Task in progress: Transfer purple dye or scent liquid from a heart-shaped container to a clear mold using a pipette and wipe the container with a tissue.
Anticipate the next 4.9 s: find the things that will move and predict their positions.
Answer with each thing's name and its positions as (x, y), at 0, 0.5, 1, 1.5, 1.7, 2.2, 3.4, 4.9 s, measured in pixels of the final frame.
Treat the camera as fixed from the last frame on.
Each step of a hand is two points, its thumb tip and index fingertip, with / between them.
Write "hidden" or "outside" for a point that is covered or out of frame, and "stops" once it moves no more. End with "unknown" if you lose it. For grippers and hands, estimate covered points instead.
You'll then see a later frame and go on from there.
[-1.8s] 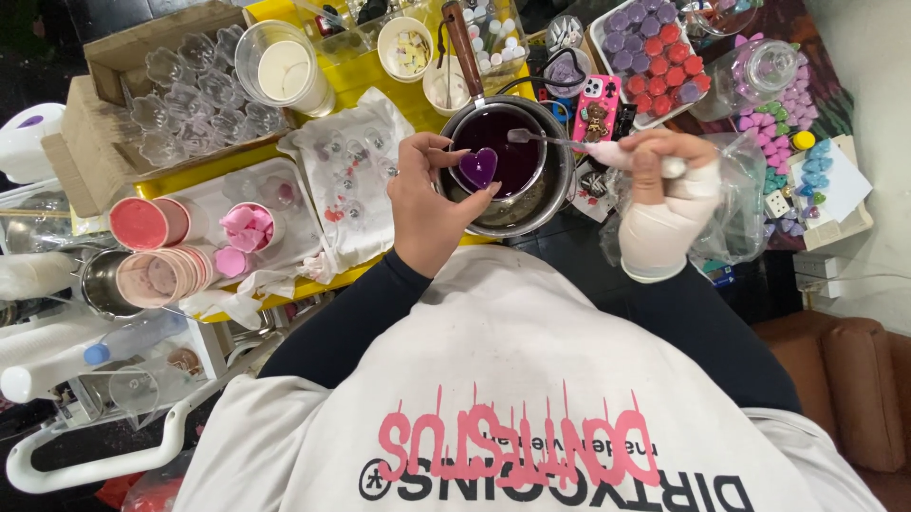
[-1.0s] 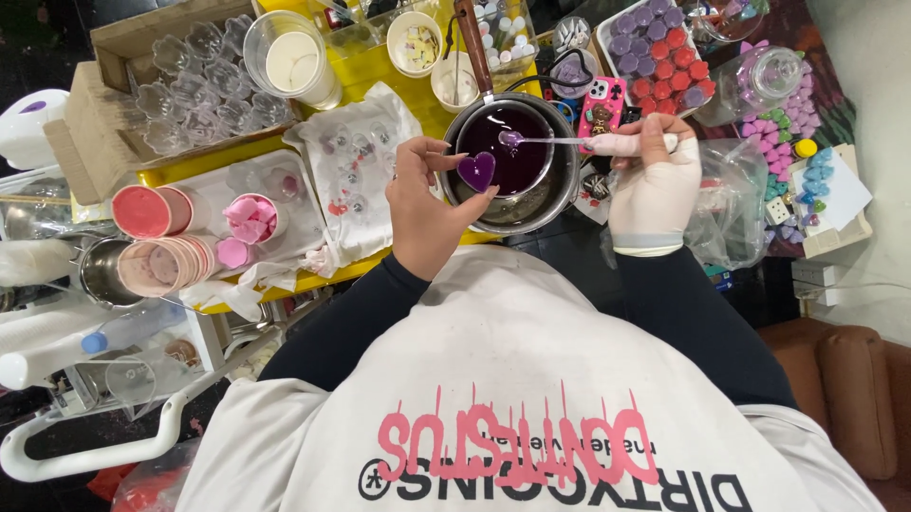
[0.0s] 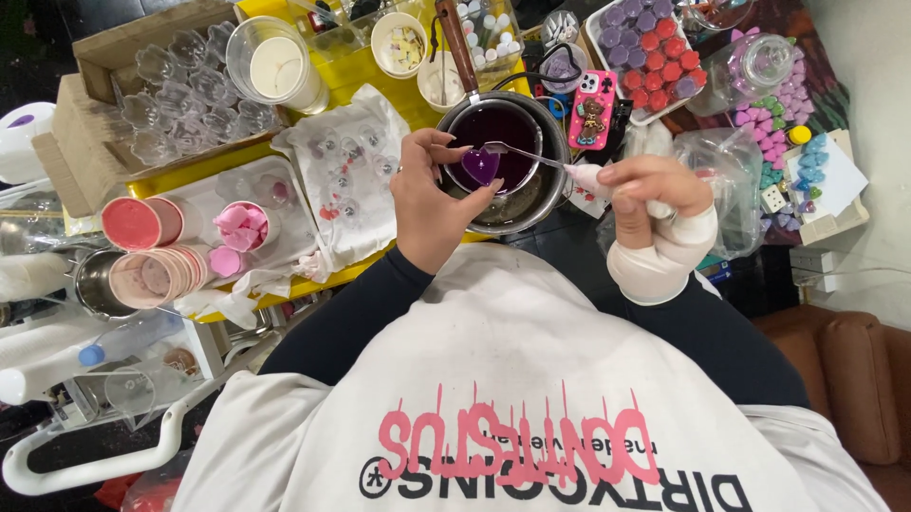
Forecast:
purple heart-shaped container: (480, 165) (478, 166) (478, 165) (478, 165) (478, 165) (476, 162) (445, 168) (479, 167)
long spoon with pink wrapped handle: (572, 169) (567, 170) (572, 175) (574, 177) (571, 173) (587, 175) (541, 157) (568, 152)
left hand: (495, 182)/(445, 137) (493, 182)/(443, 139) (493, 181)/(443, 138) (492, 182)/(442, 139) (493, 182)/(443, 138) (492, 181)/(440, 137) (461, 185)/(405, 146) (494, 184)/(444, 137)
right hand: (621, 195)/(637, 189) (604, 199)/(623, 193) (606, 204)/(629, 198) (613, 207)/(636, 202) (606, 201)/(626, 198) (653, 196)/(669, 191) (580, 142)/(581, 137) (640, 131)/(642, 128)

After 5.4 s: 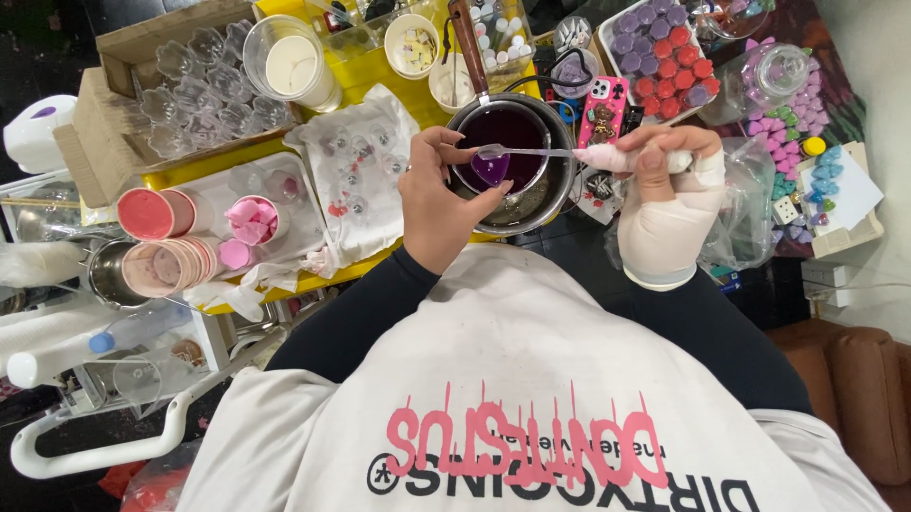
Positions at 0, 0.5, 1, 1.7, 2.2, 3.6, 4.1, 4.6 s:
purple heart-shaped container: (490, 166) (489, 169) (484, 168) (434, 182) (375, 213) (301, 239) (264, 248) (233, 271)
long spoon with pink wrapped handle: (582, 154) (586, 179) (592, 159) (511, 189) (452, 217) (358, 220) stops
crumpled stained white tissue: (320, 262) (320, 262) (320, 262) (320, 262) (320, 262) hidden hidden (331, 247)
left hand: (505, 183)/(455, 137) (504, 185)/(454, 138) (499, 183)/(449, 137) (455, 197)/(393, 163) (395, 227)/(332, 200) (323, 254)/(257, 224) (288, 261)/(219, 235) (260, 279)/(186, 268)
right hand: (652, 152)/(661, 149) (643, 193)/(652, 192) (668, 156)/(678, 147) (563, 195)/(570, 195) (545, 206)/(550, 204) (561, 211)/(609, 188) (474, 242)/(477, 234) (314, 270)/(303, 253)

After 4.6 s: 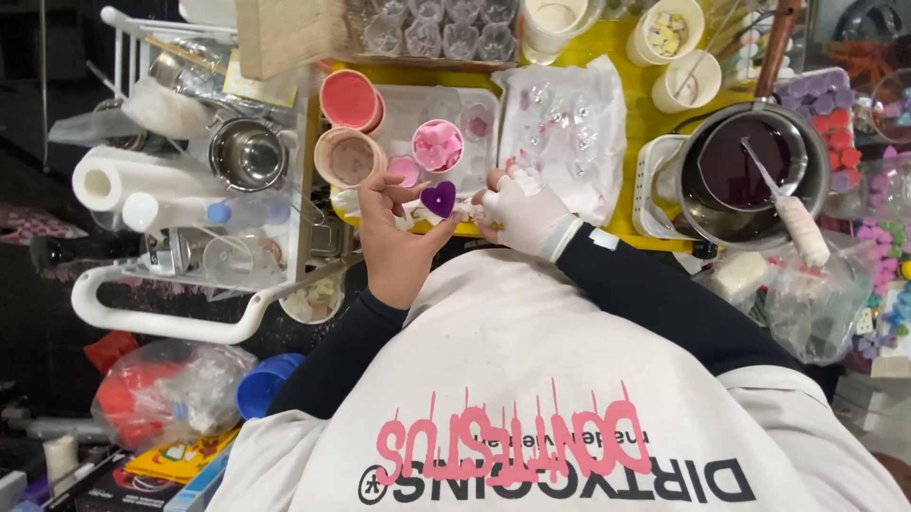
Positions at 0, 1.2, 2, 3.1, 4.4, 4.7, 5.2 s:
purple heart-shaped container: (438, 198) (493, 196) (495, 194) (500, 194) stops
crumpled stained white tissue: (481, 210) (520, 186) (522, 204) (521, 175) (532, 176) (521, 185) (521, 189)
left hand: (457, 215)/(400, 178) (508, 214)/(458, 171) (500, 213)/(461, 159) (515, 214)/(464, 159) stops
right hand: (479, 226)/(476, 205) (519, 194)/(510, 136) (542, 210)/(536, 167) (534, 162)/(509, 151) (551, 168)/(540, 159) (544, 179)/(523, 163) (532, 199)/(544, 190)

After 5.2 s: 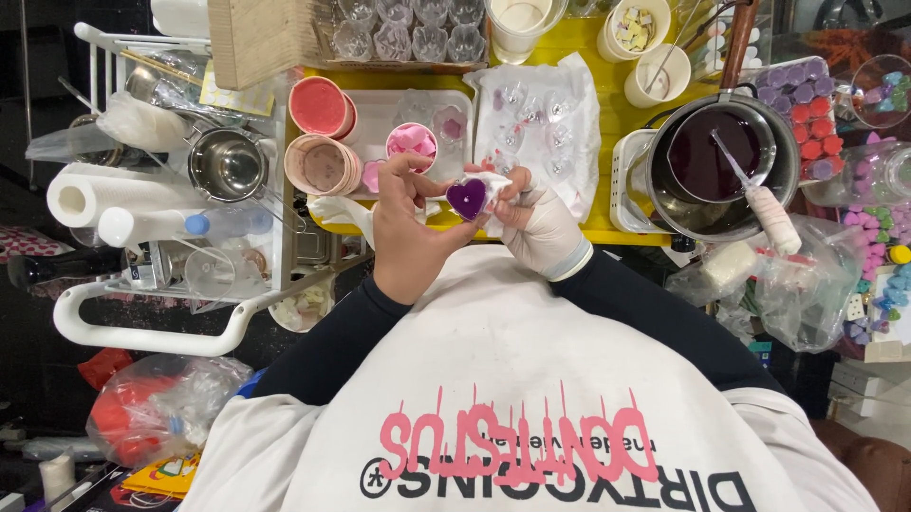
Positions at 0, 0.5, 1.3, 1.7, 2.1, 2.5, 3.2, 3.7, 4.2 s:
crumpled stained white tissue: (491, 191) (507, 193) (502, 185) (498, 180) (501, 199) (510, 218) (497, 196) (498, 214) (503, 230)
left hand: (482, 214)/(424, 160) (485, 217)/(428, 162) (485, 225)/(430, 164) (484, 223)/(425, 164) (483, 221)/(424, 162) (480, 221)/(419, 162) (477, 227)/(415, 168) (481, 232)/(419, 172) (475, 227)/(410, 172)
right hand: (501, 201)/(512, 191) (494, 207)/(490, 182) (497, 189)/(490, 178) (515, 160)/(497, 156) (514, 190)/(509, 173) (522, 213)/(517, 199) (509, 189)/(503, 151) (516, 208)/(506, 167) (513, 227)/(510, 193)

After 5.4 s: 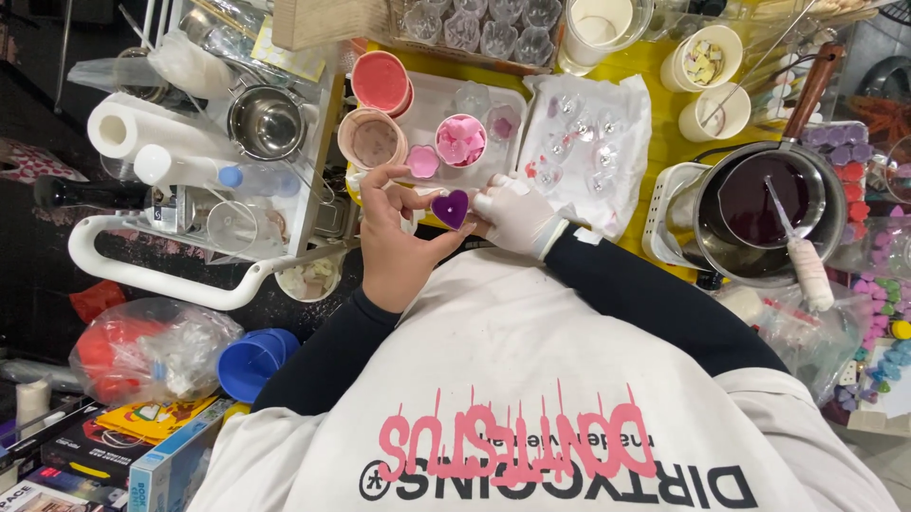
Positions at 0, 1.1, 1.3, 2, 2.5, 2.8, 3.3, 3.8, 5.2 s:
purple heart-shaped container: (451, 208) (587, 230) (598, 234) (601, 230) (604, 231) (599, 236) (599, 233) (572, 199) (562, 177)
crumpled stained white tissue: (491, 192) (479, 211) stops
clear plastic mold with wick: hidden (561, 194) (561, 194) (561, 194) (561, 194) (561, 194) (544, 210) (533, 253) (533, 245)
left hand: (469, 224)/(406, 171) (581, 243)/(554, 183) (587, 246)/(567, 189) (585, 239)/(564, 188) (538, 228)/(539, 191) (549, 220)/(542, 188) (540, 231)/(536, 194) (525, 275)/(531, 234) (526, 265)/(529, 231)
right hand: (473, 229)/(478, 216) (568, 248)/(608, 215) (577, 248)/(617, 222) (586, 237)/(609, 213) (590, 236)/(614, 213) (584, 240)/(610, 222) (584, 239)/(610, 221) (560, 205)/(586, 181) (550, 205)/(583, 190)

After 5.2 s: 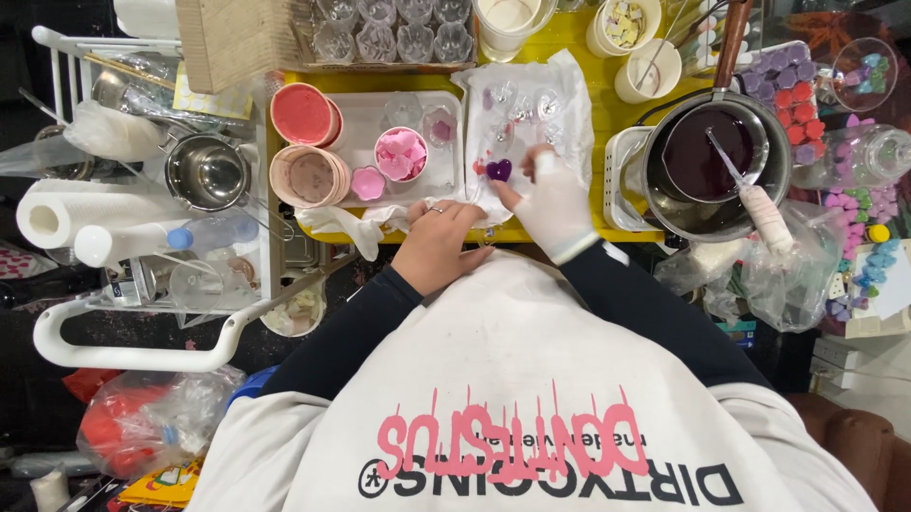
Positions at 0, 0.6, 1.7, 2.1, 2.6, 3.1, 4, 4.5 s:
long spoon with pink wrapped handle: (746, 188) (746, 188) (723, 162) (717, 158) (718, 119) (740, 124) (693, 193) (728, 200)
clear plastic mold with wick: (488, 232) (479, 170) (500, 143) (504, 140) (536, 158) (549, 170) (547, 175) (537, 176)
left hand: (487, 252)/(482, 218) (492, 189)/(471, 158) (516, 159)/(478, 106) (523, 159)/(489, 116) (545, 182)/(532, 141) (557, 194)/(546, 149) (552, 203)/(543, 155) (545, 199)/(530, 155)
right hand: (498, 188)/(527, 166) (745, 222)/(766, 220) (722, 240)/(711, 195) (720, 211)/(710, 186) (734, 128)/(733, 110) (789, 126)/(787, 120) (695, 226)/(700, 211) (736, 241)/(738, 225)

